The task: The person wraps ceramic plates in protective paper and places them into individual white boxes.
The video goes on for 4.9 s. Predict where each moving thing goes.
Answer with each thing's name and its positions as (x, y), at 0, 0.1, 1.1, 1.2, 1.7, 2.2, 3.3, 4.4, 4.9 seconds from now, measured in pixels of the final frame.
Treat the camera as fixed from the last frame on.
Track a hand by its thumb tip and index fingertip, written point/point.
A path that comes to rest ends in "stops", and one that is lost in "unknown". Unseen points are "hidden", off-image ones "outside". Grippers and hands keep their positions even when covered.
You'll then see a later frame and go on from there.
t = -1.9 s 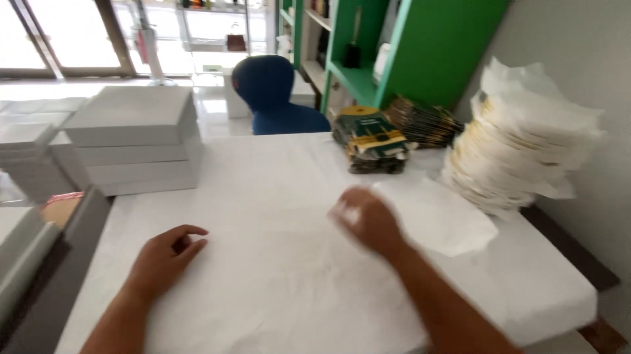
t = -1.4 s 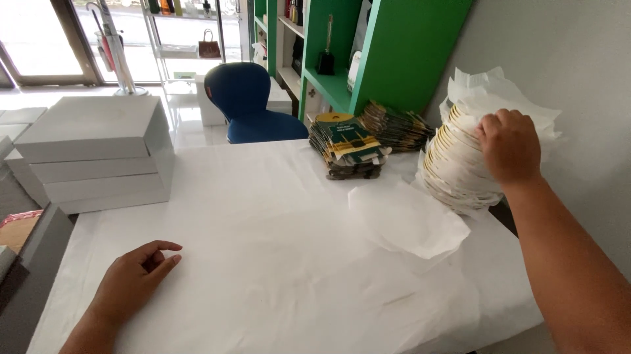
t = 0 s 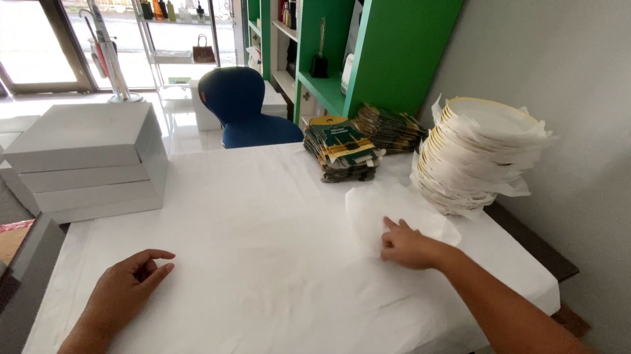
yellow-rimmed ceramic plate: (491, 118) (491, 118) (456, 107) (457, 106) (488, 121) (490, 103) (269, 262) (248, 300) (236, 296)
yellow-rimmed ceramic plate: hidden hidden hidden hidden hidden (489, 110) (268, 266) (246, 303) (246, 303)
white protective paper sheet: hidden hidden hidden hidden hidden (485, 123) (233, 211) (308, 301) (308, 301)
left hand: (167, 266)/(174, 264) (166, 266)/(173, 265) (162, 264)/(171, 262) (161, 263)/(170, 262) (160, 264)/(170, 264) (160, 263)/(170, 264) (182, 266)/(190, 264) (192, 294)/(167, 302) (180, 278)/(155, 298)
right hand: (383, 257)/(395, 258) (390, 234)/(392, 246) (455, 104)/(469, 108) (459, 104)/(470, 108) (442, 125)/(458, 122) (477, 95)/(488, 88) (287, 309)/(263, 297) (270, 232)/(275, 244) (259, 251)/(273, 252)

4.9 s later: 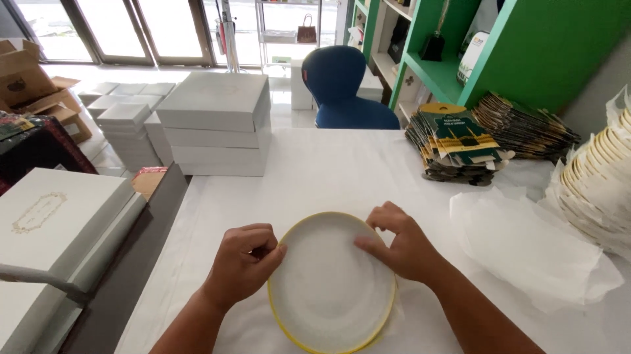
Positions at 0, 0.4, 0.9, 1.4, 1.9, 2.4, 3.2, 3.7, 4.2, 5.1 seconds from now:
yellow-rimmed ceramic plate: (331, 281) (364, 211) (385, 187) (379, 196) (375, 203) (375, 200) (375, 200) (375, 200) (375, 200) (389, 178)
white protective paper sheet: (399, 307) (399, 307) (270, 237) (302, 229) (276, 199) (332, 258) (328, 233) (336, 281) (343, 289) (345, 285)
left hand: (279, 247)/(257, 261) (273, 222)/(274, 233) (254, 223)/(267, 215) (272, 217)/(288, 225) (251, 224)/(255, 216) (309, 286)/(309, 284) (284, 242)/(286, 242) (281, 303)/(291, 304) (296, 257)/(273, 270) (282, 252)/(284, 261)
right hand: (355, 239)/(368, 244) (397, 199)/(391, 212) (418, 204)/(414, 216) (411, 208)/(417, 222) (407, 215)/(414, 232) (366, 231)/(378, 255) (385, 254)/(362, 237) (402, 305)/(388, 298) (385, 248)/(403, 259) (433, 200)/(433, 194)

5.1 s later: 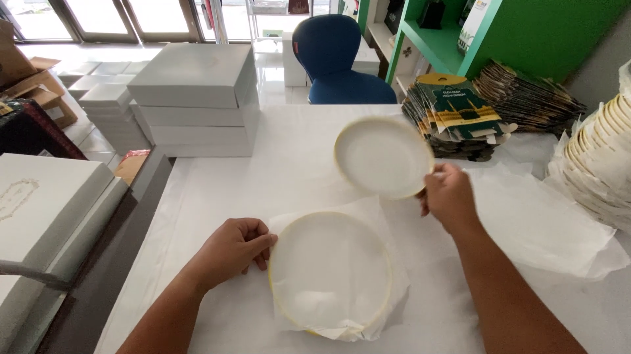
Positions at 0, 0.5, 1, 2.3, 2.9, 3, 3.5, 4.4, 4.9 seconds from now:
yellow-rimmed ceramic plate: (384, 157) (348, 223) (334, 257) (337, 270) (356, 244) (356, 243) (344, 256) (336, 274) (336, 274)
yellow-rimmed ceramic plate: (330, 274) (330, 274) (331, 276) (329, 283) (354, 253) (354, 251) (343, 264) (336, 278) (336, 278)
white protective paper sheet: (337, 271) (334, 306) (335, 325) (304, 338) (321, 299) (320, 297) (321, 326) hidden hidden
white box with gold emblem: (22, 313) (22, 313) (22, 313) (22, 313) (22, 313) outside outside (340, 159) (311, 165)
left hand: (270, 239)/(273, 248) (270, 241)/(273, 251) (272, 242)/(274, 252) (288, 233)/(274, 243) outside outside outside (300, 179)/(199, 132) (277, 176)/(280, 155)
right hand: (431, 180)/(430, 173) (409, 202)/(396, 200) (386, 223)/(375, 229) (369, 210)/(385, 237) (377, 196)/(379, 215) (377, 195)/(374, 209) (374, 193)/(390, 220) (375, 191)/(395, 169) (354, 203)/(366, 176)

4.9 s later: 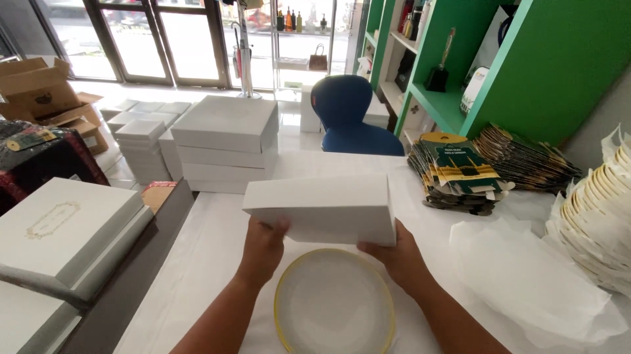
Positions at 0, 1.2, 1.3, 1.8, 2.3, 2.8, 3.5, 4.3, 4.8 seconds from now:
white box with gold emblem: (320, 206) (343, 227) (342, 230) (339, 234) (346, 230) (350, 241) (341, 215) (360, 213) (357, 229)
left hand: (290, 214)/(294, 196) (321, 243)/(291, 207) (320, 247)/(291, 209) (333, 256)/(302, 217) (317, 228)/(312, 225) (305, 220)/(310, 241) (285, 202)/(272, 232) (286, 215)/(288, 203) (291, 240)/(318, 226)
right hand: (358, 245)/(370, 220) (371, 248)/(391, 217) (366, 251)/(386, 218) (362, 254)/(351, 230) (365, 248)/(373, 223) (399, 226)/(409, 208) (415, 216)/(411, 209) (427, 220)/(410, 229) (417, 224)/(401, 237)

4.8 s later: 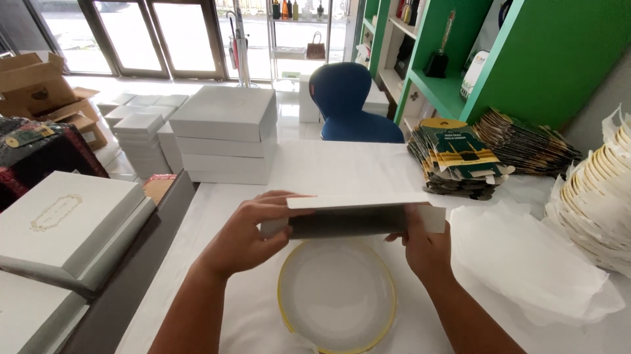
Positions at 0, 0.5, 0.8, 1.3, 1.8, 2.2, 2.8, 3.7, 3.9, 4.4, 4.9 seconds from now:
yellow-rimmed ceramic plate: (337, 294) (335, 293) (360, 290) (367, 298) (400, 290) (412, 288) (394, 250) (360, 178) (345, 164) (352, 198) (350, 201)
yellow-rimmed ceramic plate: (337, 298) (335, 297) (360, 295) (367, 303) (399, 296) hidden hidden hidden hidden hidden hidden
white protective paper sheet: (311, 344) (302, 350) outside outside outside (405, 302) hidden hidden hidden hidden hidden
white box with gold emblem: (355, 214) (353, 189) (352, 201) (352, 203) (357, 205) (394, 226) (396, 243) (354, 192) (343, 196) (350, 224) (348, 226)
left hand: (290, 226)/(317, 212) (295, 214)/(306, 218) (302, 222)/(304, 234) (306, 233)/(306, 241) (314, 243)/(326, 247) (351, 276)/(373, 282) (344, 263)/(357, 234) (319, 225)/(295, 183) (315, 221)/(300, 190) (320, 241)/(307, 202) (318, 232)/(283, 180)
right hand: (415, 209)/(400, 222) (373, 317)/(375, 275) (403, 286)/(410, 275) (422, 320)/(403, 307) (459, 316)/(437, 301) (460, 272)/(446, 271) (443, 257)/(428, 253) (406, 231)/(459, 171) (369, 218)/(387, 208) (368, 240)/(380, 230) (378, 235)/(428, 196)

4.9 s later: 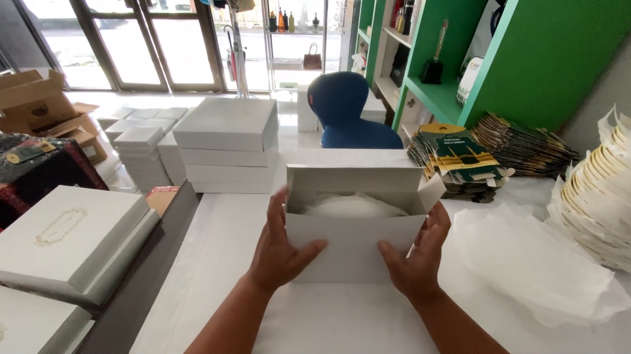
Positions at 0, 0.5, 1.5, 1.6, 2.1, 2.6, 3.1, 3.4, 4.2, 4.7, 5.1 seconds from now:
white box with gold emblem: (353, 234) (351, 238) (351, 245) (351, 245) (350, 244) (336, 246) (351, 253) (355, 261) (350, 249) (245, 95) (224, 106)
left hand: (323, 241)/(286, 190) (314, 239)/(297, 207) (288, 219)/(294, 213) (289, 221)/(297, 218) (331, 248)/(322, 225) (328, 240)/(323, 229) (319, 249)/(314, 245) (327, 270)/(316, 257) (241, 268)/(234, 278) (250, 256)/(238, 269) (252, 261)/(236, 273)
right hand: (383, 242)/(431, 201) (379, 247)/(414, 208) (426, 230)/(416, 215) (427, 231)/(415, 217) (404, 242)/(411, 224) (343, 238)/(339, 231) (399, 245)/(403, 245) (440, 259)/(453, 247) (403, 264)/(391, 252) (281, 86)/(285, 91) (262, 97)/(267, 111)

